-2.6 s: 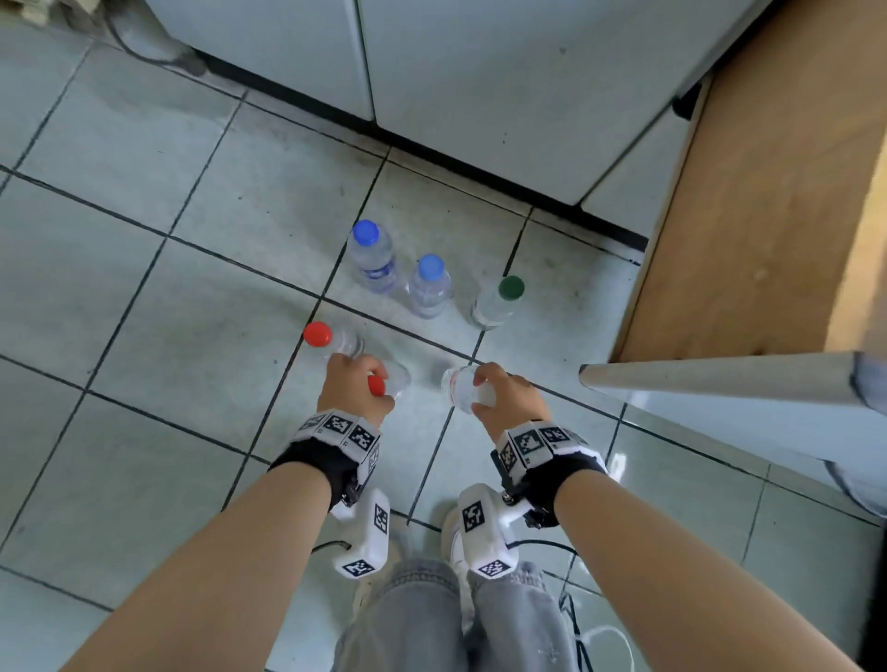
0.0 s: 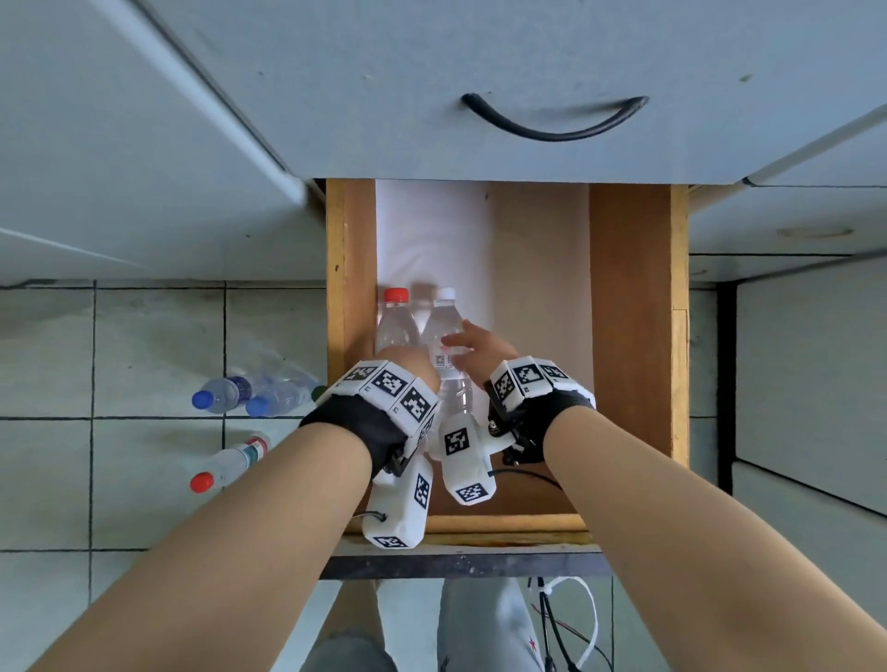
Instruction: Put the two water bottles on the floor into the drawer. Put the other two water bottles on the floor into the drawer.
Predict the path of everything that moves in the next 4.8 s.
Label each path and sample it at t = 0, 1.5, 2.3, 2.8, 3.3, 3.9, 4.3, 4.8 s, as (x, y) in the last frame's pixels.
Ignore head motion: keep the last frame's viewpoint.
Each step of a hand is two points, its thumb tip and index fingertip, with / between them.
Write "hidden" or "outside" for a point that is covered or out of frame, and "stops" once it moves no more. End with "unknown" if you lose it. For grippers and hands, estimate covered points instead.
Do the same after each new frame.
red-capped bottle with red label: (396, 333) hidden (396, 428) stops
small white-capped bottle: (445, 346) hidden hidden (451, 314) stops
red-capped bottle with green picture label: (231, 463) (232, 475) outside (446, 434) (520, 395) (501, 369) (506, 371) (498, 374)
dark-green-capped bottle: (317, 394) (317, 402) outside (544, 465) (560, 380) (535, 327) (556, 344) (552, 375)
left hand: (423, 368)/(414, 359) (220, 492)/(207, 481) outside (494, 426)/(478, 321) (551, 355)/(550, 325) (486, 322)/(500, 272) (504, 363)/(516, 320) (245, 382)/(256, 355)
right hand: (459, 357)/(441, 330) (314, 395)/(322, 387) outside (535, 425)/(522, 388) (565, 359)/(557, 350) (536, 342)/(524, 287) (547, 374)/(542, 313) (346, 396)/(325, 380)

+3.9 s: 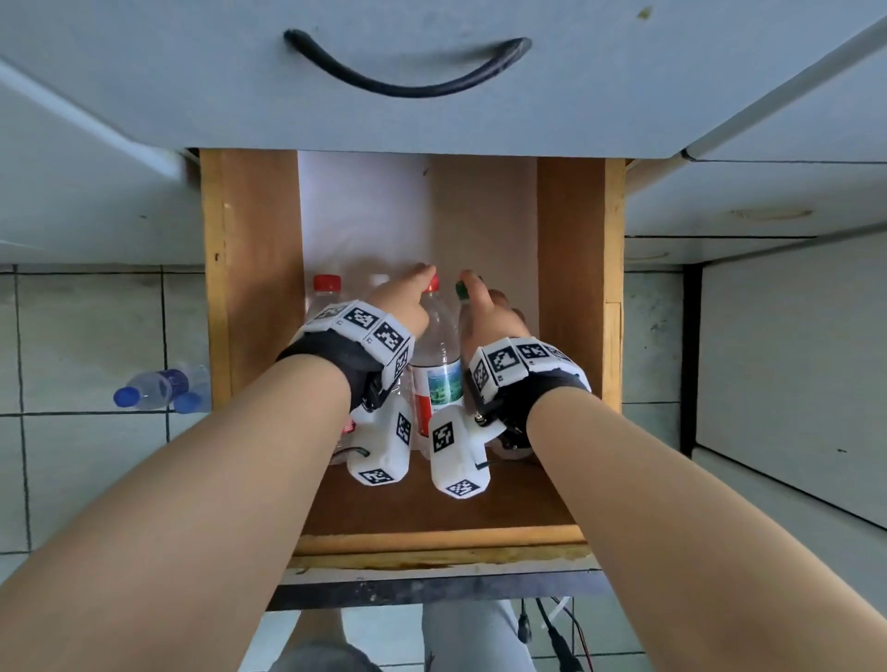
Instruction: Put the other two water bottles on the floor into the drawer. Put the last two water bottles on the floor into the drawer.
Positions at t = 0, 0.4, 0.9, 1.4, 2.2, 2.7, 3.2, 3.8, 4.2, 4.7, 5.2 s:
dark-green-capped bottle: (470, 319) (497, 336) (492, 370) stops
blue-capped bottle with blue label: (152, 389) (152, 389) (152, 389) (152, 389) (148, 411) outside outside (356, 408) (374, 368) (348, 363) (337, 357)
light-blue-capped bottle: (193, 394) (193, 394) (193, 394) (193, 394) (188, 409) outside (2, 599) (487, 382) (458, 334) (474, 361) (467, 358)
left hand: (413, 314)/(432, 258) (432, 359)/(450, 310) (72, 399)/(70, 369) outside (146, 428)/(133, 415) outside unknown
right hand: (469, 335)/(458, 273) (485, 369)/(482, 302) (218, 408)/(198, 388) (74, 490)/(69, 471) (176, 426)/(192, 406) outside outside (477, 346)/(483, 349) (455, 333)/(473, 293) (467, 437)/(481, 418) (461, 434)/(475, 413)

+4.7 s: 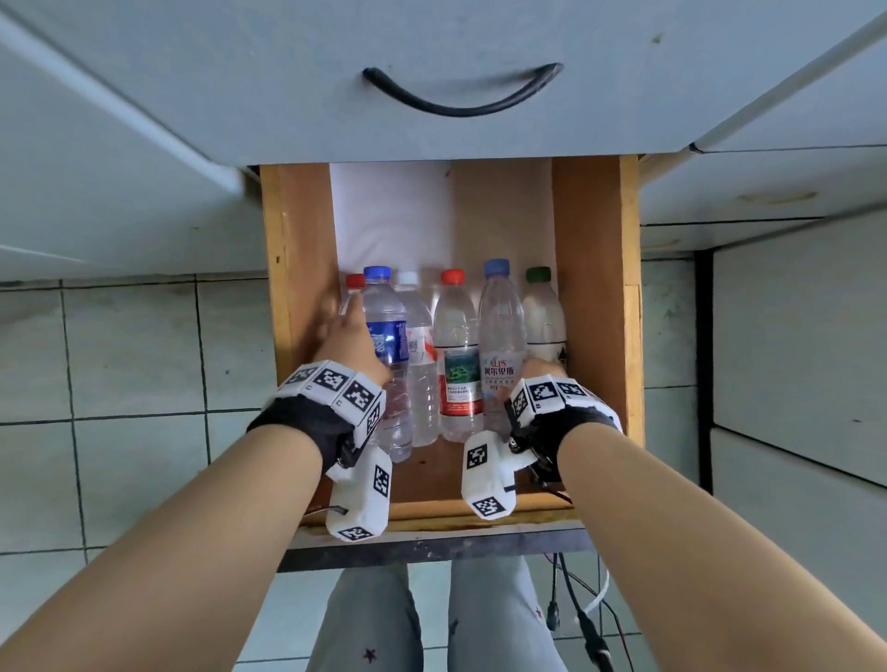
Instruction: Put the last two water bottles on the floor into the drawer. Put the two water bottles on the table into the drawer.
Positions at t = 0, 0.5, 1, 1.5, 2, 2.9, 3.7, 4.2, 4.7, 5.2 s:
blue-capped bottle with blue label: (387, 353) (378, 347) (376, 346) (366, 371) stops
light-blue-capped bottle: (502, 346) (495, 345) (503, 279) stops
white-capped Wahaha bottle: hidden hidden hidden hidden hidden hidden (443, 341) (437, 360) (435, 353) (435, 353)
white-capped Wahaha bottle: hidden hidden hidden hidden hidden hidden (510, 341) (487, 340) (497, 374) (497, 374)
left hand: (384, 370)/(366, 289) (379, 373)/(370, 352) (387, 377)/(391, 380) (366, 308)/(381, 313) unknown
right hand: (500, 415)/(511, 399) (493, 414)/(504, 395) (487, 389)/(470, 399) (452, 340)/(450, 336) unknown

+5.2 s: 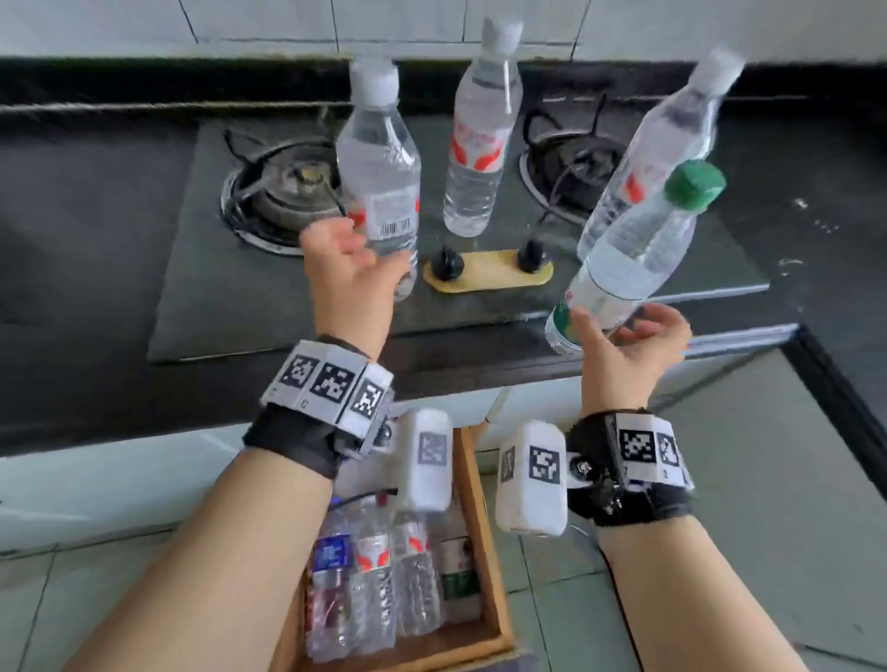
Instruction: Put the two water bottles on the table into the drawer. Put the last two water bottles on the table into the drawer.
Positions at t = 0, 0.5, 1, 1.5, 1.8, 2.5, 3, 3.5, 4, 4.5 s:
white-capped Wahaha bottle: (380, 187) (390, 210) (374, 496) (339, 559) (348, 556) (342, 560) stops
bright-green-capped bottle with green label: (626, 263) (600, 285) (449, 498) (440, 535) (448, 532) (455, 529) stops
white-capped Wahaha bottle: (481, 132) (481, 132) (481, 132) (481, 132) (481, 132) (481, 132) (481, 132) (494, 141) (426, 326) (376, 539)
white-capped Wahaha bottle: (663, 150) (663, 150) (663, 150) (663, 150) (663, 150) (663, 150) (663, 150) (662, 173) (585, 355) (427, 538)
left hand: (409, 253)/(359, 222) (443, 192)/(374, 150) (405, 493)/(363, 442) (355, 528)/(327, 523) (369, 538)/(327, 517) (376, 380)/(389, 394) (512, 170)/(444, 122) (529, 177)/(477, 109) (485, 387)/(416, 264) (407, 530)/(378, 500)
right hand: (568, 307)/(628, 296) (558, 293)/(610, 245) (414, 536)/(432, 467) (414, 546)/(449, 520) (437, 559)/(454, 545) (427, 404)/(416, 409) (614, 206)/(695, 204) (600, 219)/(662, 172) (523, 396)/(579, 328) (417, 544)/(438, 522)

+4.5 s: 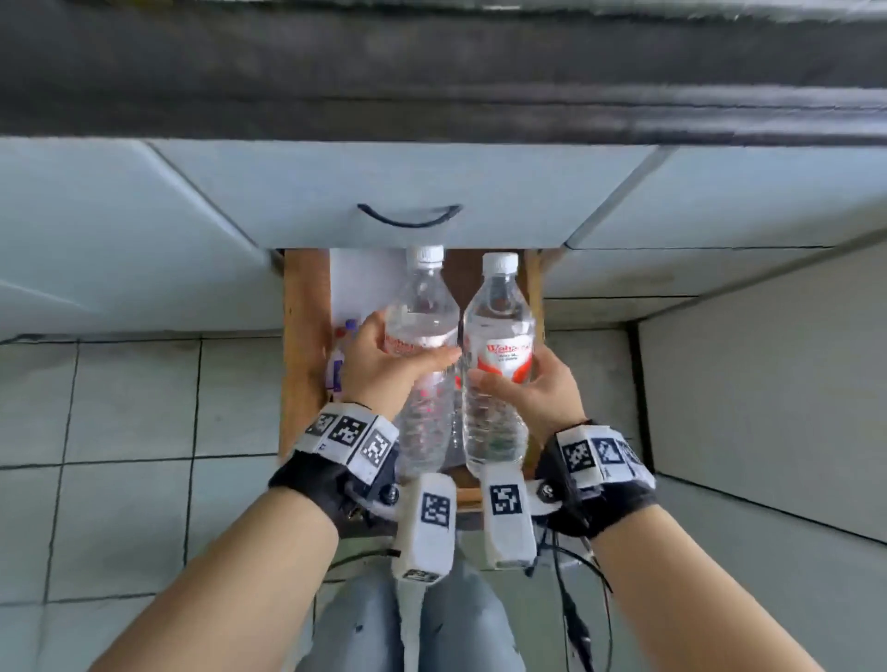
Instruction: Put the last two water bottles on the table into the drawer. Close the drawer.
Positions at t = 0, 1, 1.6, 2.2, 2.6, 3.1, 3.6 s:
white-capped Wahaha bottle: (421, 353) (424, 390) (424, 471) stops
white-capped Wahaha bottle: (498, 360) (467, 388) (463, 462) stops
wooden drawer: (413, 381) (413, 381) (413, 381) (413, 381) (416, 362) (418, 354) (415, 280)
left hand: (459, 354)/(421, 316) (433, 397)/(401, 367) (402, 465)/(419, 488) (389, 541)/(395, 544) (383, 544)/(392, 545) (384, 510)/(394, 513) (386, 395)/(387, 377)
right hand: (469, 374)/(496, 354) (458, 407)/(486, 380) (503, 460)/(502, 471) (491, 529)/(506, 554) (491, 526)/(532, 555) (493, 487)/(533, 522) (482, 364)/(517, 389)

